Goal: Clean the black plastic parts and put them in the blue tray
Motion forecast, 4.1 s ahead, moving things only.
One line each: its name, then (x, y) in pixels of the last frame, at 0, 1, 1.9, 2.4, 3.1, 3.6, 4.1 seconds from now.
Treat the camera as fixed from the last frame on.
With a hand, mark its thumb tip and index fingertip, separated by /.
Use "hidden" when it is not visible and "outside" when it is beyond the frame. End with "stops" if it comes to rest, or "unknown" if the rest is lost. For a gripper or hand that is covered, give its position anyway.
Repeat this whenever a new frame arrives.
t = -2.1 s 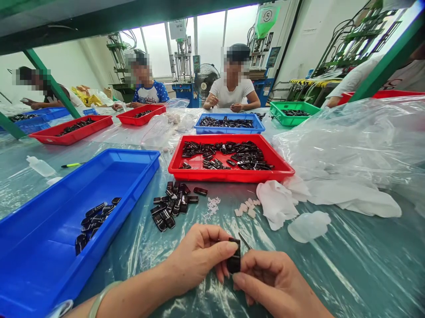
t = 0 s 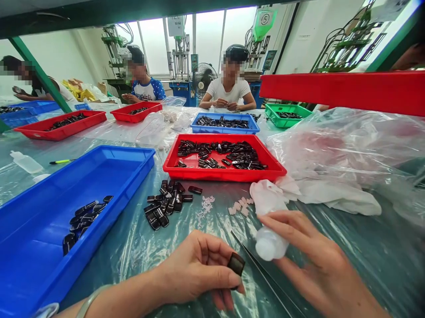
glossy black plastic shell: (236, 265) (240, 277) (238, 276) (240, 277) (241, 281) (240, 277) (230, 255)
translucent squeeze bottle: (272, 241) (264, 249) (268, 253) (268, 252) (266, 250) (267, 251) (306, 215)
left hand: (245, 281)/(243, 272) (247, 295)/(243, 302) (245, 292)/(244, 294) (248, 294)/(245, 299) (250, 295)/(246, 302) (246, 294)/(246, 297) (240, 267)/(240, 261)
right hand: (275, 241)/(258, 220) (281, 243)/(253, 232) (282, 249)/(254, 237) (283, 257)/(253, 239) (282, 246)/(252, 235) (279, 243)/(254, 237) (290, 216)/(299, 218)

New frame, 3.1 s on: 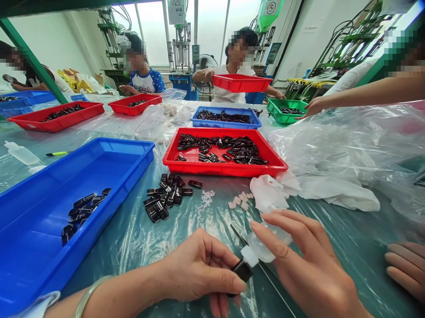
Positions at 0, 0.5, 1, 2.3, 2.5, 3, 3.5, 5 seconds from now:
glossy black plastic shell: (242, 272) (240, 268) (230, 247) (227, 242) (228, 244) (236, 256) (236, 259) (232, 258)
translucent squeeze bottle: (267, 243) (268, 244) (306, 209) stops
small whitish plastic insert: hidden hidden hidden hidden (249, 209) (248, 243) (241, 251) hidden
left hand: (250, 286)/(246, 292) (247, 285)/(246, 288) (241, 258)/(240, 253) (223, 217)/(237, 243) (238, 241)/(237, 249) (247, 270)/(245, 264) (246, 269)/(250, 269) (239, 269)/(242, 274)
right hand: (283, 238)/(253, 228) (280, 236)/(255, 230) (291, 210)/(299, 213) (252, 212)/(246, 214) (254, 211)/(250, 217) (248, 243)/(246, 243) (246, 259)/(234, 259) (239, 258)/(229, 265)

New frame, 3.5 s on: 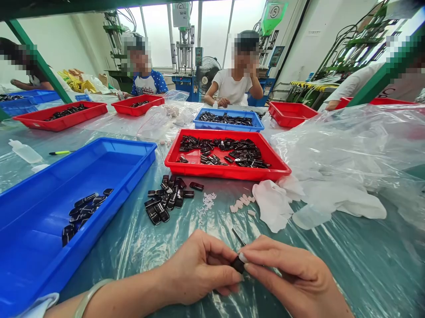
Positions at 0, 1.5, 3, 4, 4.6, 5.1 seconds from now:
glossy black plastic shell: (238, 265) (234, 264) (231, 280) (236, 269) (237, 266) (236, 263)
left hand: (248, 277)/(252, 276) (241, 276)/(244, 281) (235, 290)/(231, 297) (243, 279)/(251, 284) (243, 278)/(246, 280) (241, 272)/(247, 278)
right hand: (248, 266)/(237, 266) (241, 265)/(231, 272) (203, 217)/(203, 225) (244, 268)/(236, 259) (247, 264)/(238, 261) (244, 271)/(237, 254)

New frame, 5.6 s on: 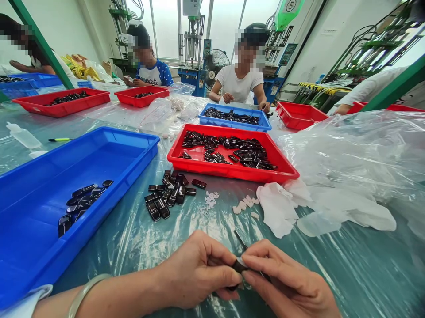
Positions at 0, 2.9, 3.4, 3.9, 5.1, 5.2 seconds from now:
glossy black plastic shell: hidden hidden hidden (167, 219) (246, 263) (245, 266)
left hand: (245, 280)/(249, 287) (60, 225)/(89, 212) (153, 217)/(158, 201) (152, 218)/(169, 215) (246, 253)/(249, 245) (246, 257)/(247, 248)

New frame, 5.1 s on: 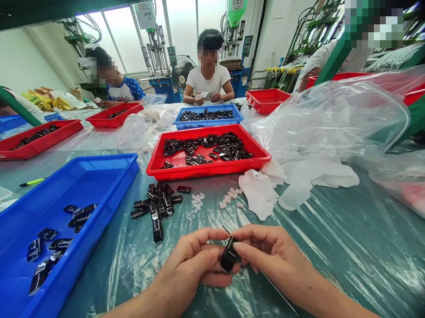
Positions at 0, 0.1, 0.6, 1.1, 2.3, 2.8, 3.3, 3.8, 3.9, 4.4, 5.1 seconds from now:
glossy black plastic shell: (229, 255) (229, 258) (237, 275) (228, 271) (222, 263) (230, 269) (233, 277) (236, 279) (236, 279) stops
translucent squeeze bottle: (294, 195) (294, 195) (294, 195) (294, 195) (294, 196) (273, 223) (257, 242) (257, 245) (257, 246) (258, 249) (259, 251)
left hand: (227, 246)/(232, 237) (227, 250)/(231, 241) (238, 262)/(244, 251) (237, 263)/(233, 254) (232, 264)/(226, 253) (241, 286)/(240, 276) (242, 296)/(248, 291) (244, 299)/(249, 294) (244, 299)/(249, 294) (242, 299)/(243, 296) (241, 299)/(244, 292)
right hand: (232, 245)/(225, 243) (231, 246)/(227, 247) (231, 250)/(229, 260) (232, 254)/(231, 264) (285, 201)/(279, 192) (269, 222)/(254, 203) (272, 231)/(240, 223) (271, 233)/(241, 227) (270, 235)/(240, 228) (274, 239)/(241, 230) (273, 246)/(242, 237)

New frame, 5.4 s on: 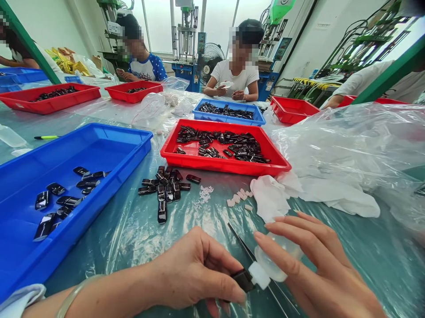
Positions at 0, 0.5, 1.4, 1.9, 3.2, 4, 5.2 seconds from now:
glossy black plastic shell: (242, 281) (242, 282) (244, 286) (244, 287) (232, 260) (238, 274) (236, 261)
translucent squeeze bottle: (274, 259) (276, 261) (274, 259) (272, 256) (306, 211) stops
small whitish plastic insert: hidden hidden hidden hidden (251, 208) (248, 212) (240, 252)
left hand: (249, 298)/(254, 293) (250, 298)/(254, 299) (252, 302)/(254, 306) (253, 307)/(256, 307) (234, 230)/(239, 262) (244, 289)/(252, 273) (245, 279)/(249, 279)
right hand: (286, 256)/(256, 241) (293, 277)/(257, 244) (291, 269)/(258, 243) (284, 254)/(253, 236) (297, 203)/(310, 182) (255, 218)/(246, 216) (256, 261)/(242, 263)

